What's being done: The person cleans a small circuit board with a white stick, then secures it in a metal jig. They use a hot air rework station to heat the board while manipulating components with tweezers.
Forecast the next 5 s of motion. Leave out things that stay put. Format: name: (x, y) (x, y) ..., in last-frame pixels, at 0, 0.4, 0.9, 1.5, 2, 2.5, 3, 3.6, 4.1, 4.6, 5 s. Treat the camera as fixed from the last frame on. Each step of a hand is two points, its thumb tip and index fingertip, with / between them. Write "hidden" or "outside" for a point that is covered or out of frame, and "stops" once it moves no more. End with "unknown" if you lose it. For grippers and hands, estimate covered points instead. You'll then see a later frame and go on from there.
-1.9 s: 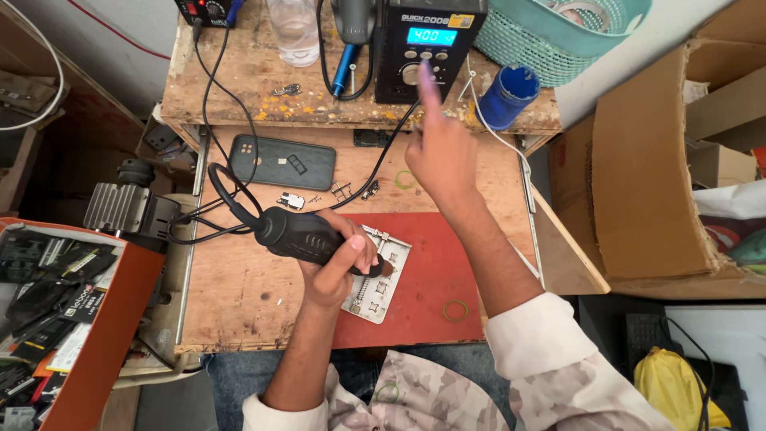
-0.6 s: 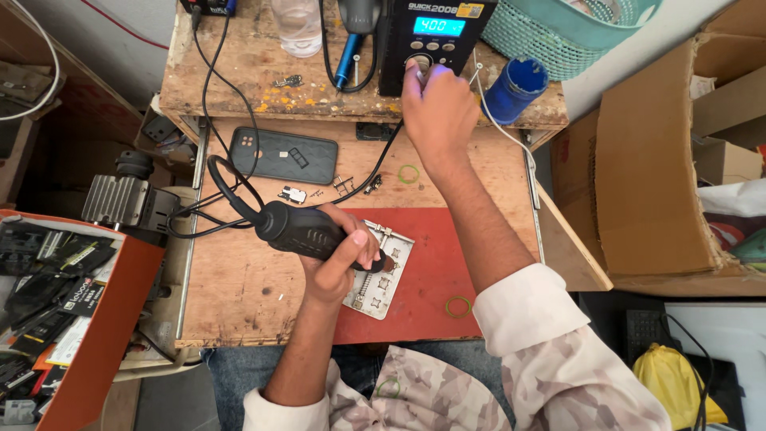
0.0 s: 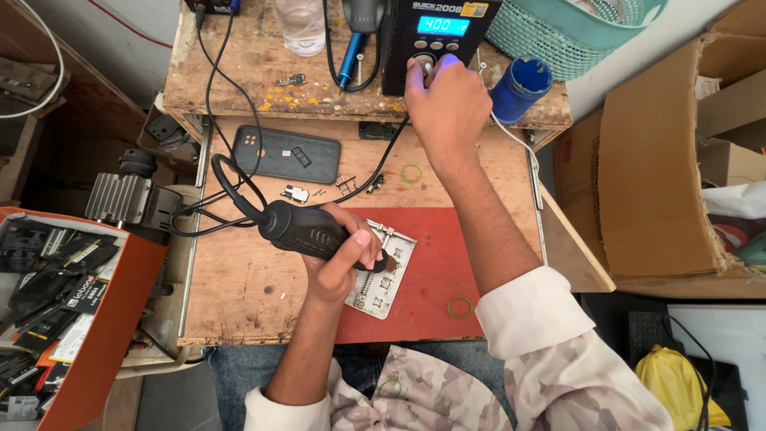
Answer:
slim metal tweezers: hidden hidden hidden hidden hidden hidden (490, 275) (438, 311) (432, 306) stops
right hand: (413, 61)/(434, 87) (422, 54)/(436, 83) (411, 60)/(433, 86) (414, 59)/(434, 87) (413, 58)/(433, 86) (493, 148)/(456, 166) (469, 259)/(466, 262) (421, 300)/(422, 290) (417, 297)/(417, 287) stops

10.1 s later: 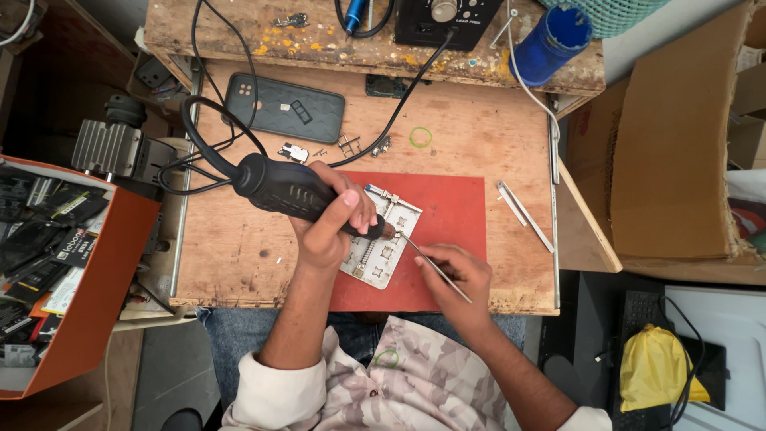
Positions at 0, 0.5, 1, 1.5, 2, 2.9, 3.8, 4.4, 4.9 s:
slim metal tweezers: (437, 269) (462, 211) (437, 205) (436, 205) (437, 206) (437, 208) (448, 209) (472, 216) (473, 228)
right hand: (422, 260)/(424, 249) (446, 213)/(439, 207) (421, 215)/(418, 208) (420, 217)/(417, 210) (420, 218)/(418, 211) (421, 218)/(420, 214) (429, 215)/(429, 209) (448, 226)/(453, 217) (450, 234)/(448, 226)

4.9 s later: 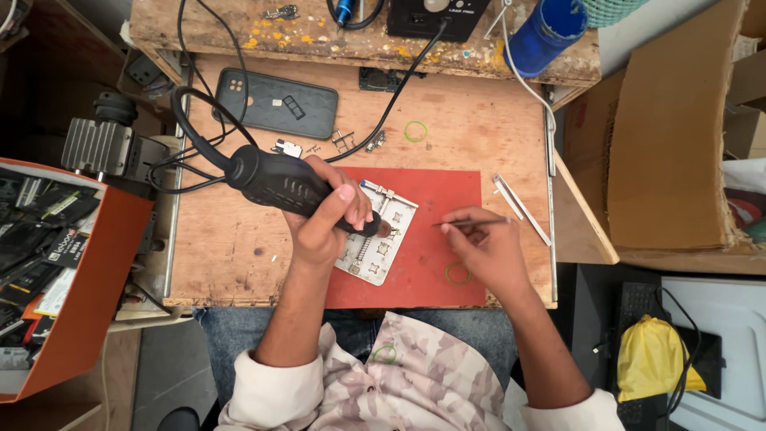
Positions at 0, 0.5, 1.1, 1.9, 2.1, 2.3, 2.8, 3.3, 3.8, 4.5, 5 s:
slim metal tweezers: (472, 223) (476, 226) (472, 224) (466, 228) (466, 225) (466, 225) (469, 223) (464, 251) (454, 272) (431, 273) (428, 271)
right hand: (449, 229)/(447, 220) (456, 232)/(448, 219) (451, 231)/(449, 221) (446, 236)/(444, 225) (445, 233)/(443, 224) (447, 234)/(444, 224) (450, 234)/(446, 223) (444, 239)/(454, 246) (428, 256)/(432, 259) (409, 256)/(418, 260) (406, 256)/(416, 259)

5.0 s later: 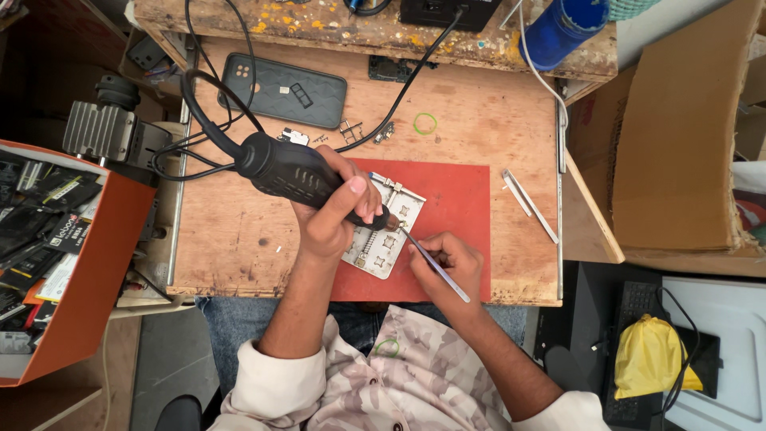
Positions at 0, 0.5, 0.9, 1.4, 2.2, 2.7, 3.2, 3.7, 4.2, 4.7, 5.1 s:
slim metal tweezers: (434, 265) (433, 261) (441, 255) (436, 257) (441, 250) (440, 247) (453, 248) (448, 248) stops
right hand: (413, 248)/(423, 252) (412, 244)/(422, 247) (418, 241)/(427, 238) (415, 244)/(422, 238) (415, 238)/(423, 236) (417, 236)/(420, 228) (427, 238)/(429, 231) (420, 240)/(422, 233) stops

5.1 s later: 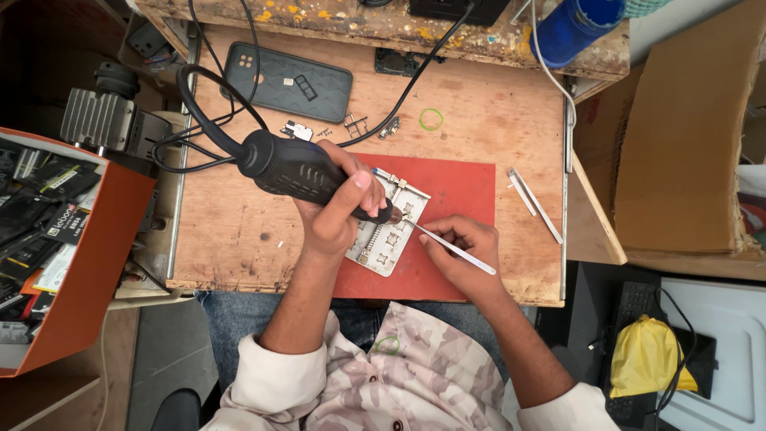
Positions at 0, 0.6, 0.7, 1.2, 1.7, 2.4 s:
slim metal tweezers: (452, 248) (452, 248) (454, 249) (476, 256) (464, 232) (474, 242)
right hand: (425, 237)/(429, 232) (425, 237)/(429, 232) (426, 237)/(430, 234) (448, 244)/(454, 241) (442, 243)/(450, 241) (449, 253)/(448, 240)

